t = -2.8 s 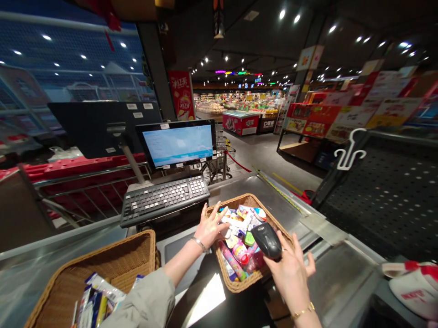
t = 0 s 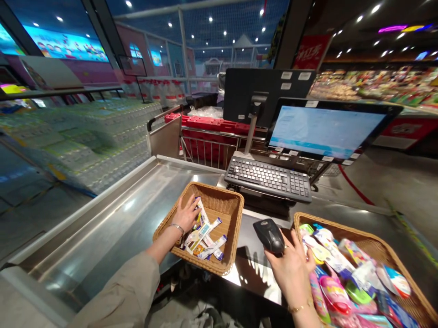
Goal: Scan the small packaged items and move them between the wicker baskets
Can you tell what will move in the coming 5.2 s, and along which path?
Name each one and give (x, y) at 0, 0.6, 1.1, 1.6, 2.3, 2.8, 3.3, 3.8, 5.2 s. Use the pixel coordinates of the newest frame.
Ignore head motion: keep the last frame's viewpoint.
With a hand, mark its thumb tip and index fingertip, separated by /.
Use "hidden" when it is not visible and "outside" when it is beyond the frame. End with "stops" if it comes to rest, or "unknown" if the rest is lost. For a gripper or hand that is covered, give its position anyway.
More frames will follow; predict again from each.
black handheld barcode scanner: (270, 236) (269, 238) (270, 239) (269, 237) (273, 241) (275, 242) (267, 237) (259, 232) (259, 232)
white stick packet with blue end: hidden hidden hidden (212, 214) (214, 223) (213, 226) (214, 221) (223, 208) (242, 203)
left hand: (197, 220)/(203, 210) (193, 213)/(199, 212) (196, 213)/(196, 217) (204, 210)/(200, 211) (209, 224)/(209, 217) (207, 230)/(208, 224) (209, 220)/(209, 219) (215, 211)/(215, 207) (231, 206)/(233, 202)
right hand: (270, 247)/(271, 239) (268, 248)/(270, 243) (270, 249)/(271, 247) (269, 247)/(270, 244) (273, 251)/(275, 247) (274, 252)/(276, 246) (268, 249)/(269, 244) (260, 245)/(261, 239) (263, 245)/(259, 239)

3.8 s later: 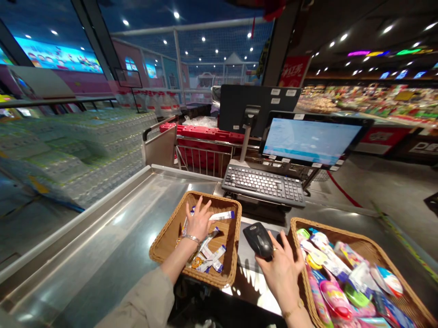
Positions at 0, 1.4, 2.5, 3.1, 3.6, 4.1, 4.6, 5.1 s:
black handheld barcode scanner: (259, 240) (259, 239) (267, 239) (297, 248) (323, 262) (366, 288) (411, 315) (428, 327)
white stick packet with blue end: (222, 216) (241, 211) (250, 212) (270, 218) (290, 228) (319, 253) (341, 281) (361, 282)
left hand: (214, 219)/(214, 216) (230, 214)/(232, 209) (237, 215)/(238, 209) (254, 218)/(256, 214) (273, 226)/(275, 221) (301, 248)/(304, 244) (321, 264)/(324, 263) (331, 258)/(350, 252)
right hand: (261, 252)/(261, 246) (264, 253)/(260, 247) (272, 255)/(268, 241) (298, 259)/(299, 248) (320, 271)/(324, 263) (358, 291)/(362, 290) (404, 321)/(403, 320) outside

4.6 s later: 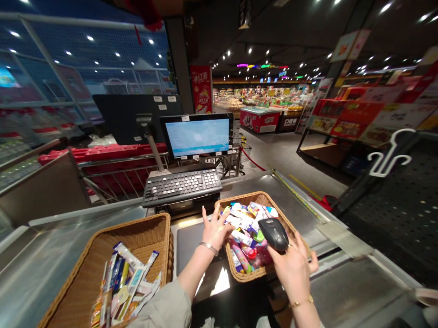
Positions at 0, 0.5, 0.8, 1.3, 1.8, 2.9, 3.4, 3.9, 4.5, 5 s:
black handheld barcode scanner: (273, 233) (280, 235) (271, 232) (241, 227) (214, 230) (186, 243) (185, 246) (188, 245) (194, 243) (200, 239)
white stick packet with blue end: (241, 238) (247, 231) (247, 231) hidden hidden hidden hidden hidden hidden hidden
left hand: (234, 232)/(236, 230) (237, 223)/(245, 212) (232, 223)/(233, 208) (208, 228)/(204, 212) (179, 238)/(175, 222) (123, 269)/(129, 254) (118, 293)/(127, 280) (128, 285)/(131, 289) (147, 265)/(152, 261) (142, 288)/(145, 266)
right hand: (269, 240)/(273, 239) (276, 242)/(279, 240) (268, 238)/(272, 235) (237, 236)/(243, 232) (212, 240)/(216, 236) (184, 253)/(190, 245) (183, 257)/(188, 251) (185, 256)/(191, 249) (192, 253)/(198, 245) (199, 249)/(204, 242)

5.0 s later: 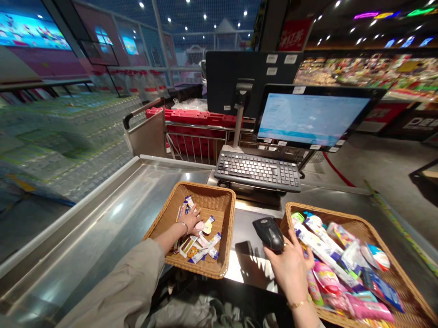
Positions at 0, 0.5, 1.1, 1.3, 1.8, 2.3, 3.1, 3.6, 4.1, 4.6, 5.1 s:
black handheld barcode scanner: (269, 233) (270, 234) (268, 232) (267, 232) (265, 232) (267, 233) (260, 231) (259, 232) (259, 234) (259, 236) (271, 237)
pink and pale yellow lollipop packet: (203, 227) (203, 226) (206, 218) (207, 215) (214, 212) (221, 212) (226, 205) (226, 205) (226, 206) (227, 207) (238, 206)
left hand: (200, 237)/(203, 222) (200, 232)/(201, 221) (205, 224)/(203, 216) (206, 222)/(203, 214) (212, 217)/(209, 210) (220, 217)/(215, 209) (222, 209)/(222, 201) (224, 210)/(221, 201) (223, 212)/(220, 203) (224, 212)/(222, 202) (235, 211)/(233, 202)
right hand: (268, 244)/(271, 237) (269, 243)/(271, 240) (266, 242)/(270, 239) (266, 242)/(268, 240) (265, 243)/(267, 237) (267, 245)/(268, 237) (263, 246)/(261, 233) (262, 245)/(259, 234) (261, 248)/(259, 238) (262, 250)/(260, 242) (276, 252)/(272, 241)

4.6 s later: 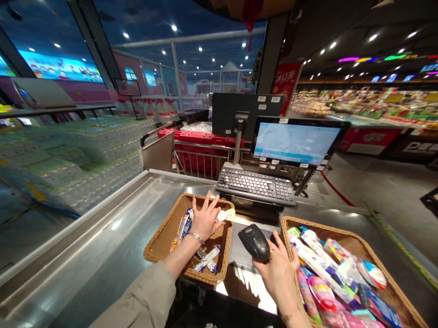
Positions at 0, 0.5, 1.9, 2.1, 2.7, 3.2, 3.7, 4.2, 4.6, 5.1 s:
black handheld barcode scanner: (255, 242) (266, 244) (361, 286) (378, 295) (400, 312) (380, 295) (326, 259) (278, 240) (261, 237) (250, 236)
pink and pale yellow lollipop packet: (226, 215) (236, 215) (303, 241) (311, 248) (324, 257) (314, 251) hidden hidden hidden hidden
left hand: (223, 220)/(222, 211) (233, 219)/(231, 210) (296, 243)/(300, 231) (302, 249)/(310, 240) (320, 259)/(312, 250) (312, 252)/(305, 227) unknown
right hand: (257, 256)/(255, 248) (270, 259)/(266, 248) (349, 288)/(356, 287) (371, 302)/(379, 299) (391, 318)/(395, 313) (370, 298)/(376, 299) (319, 266)/(320, 266) (276, 250)/(278, 245) (259, 247)/(262, 241) (248, 245)/(250, 243)

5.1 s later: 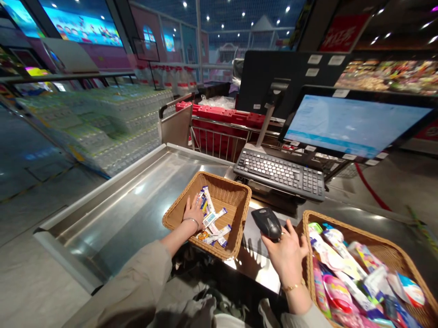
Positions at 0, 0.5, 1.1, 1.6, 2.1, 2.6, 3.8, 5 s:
black handheld barcode scanner: (267, 223) (267, 223) (274, 228) (277, 229) (279, 230) (279, 229) (284, 232) (289, 236)
flat white packet with teal label and yellow stripe: (209, 220) (209, 220) (219, 219) (218, 219) (219, 220) (223, 209) (260, 201) (274, 203)
left hand: (204, 229)/(203, 211) (200, 233)/(205, 221) (209, 221)/(213, 212) (204, 225)/(211, 215) (208, 225)/(212, 216) (214, 212)/(214, 207) (245, 207)/(246, 196) (259, 209)/(259, 197)
right hand: (264, 232)/(266, 230) (264, 233)/(266, 229) (272, 235)/(274, 233) (276, 239)/(278, 232) (278, 240)/(281, 235) (278, 239)/(279, 234) (286, 247)/(284, 235) (290, 249)/(287, 237)

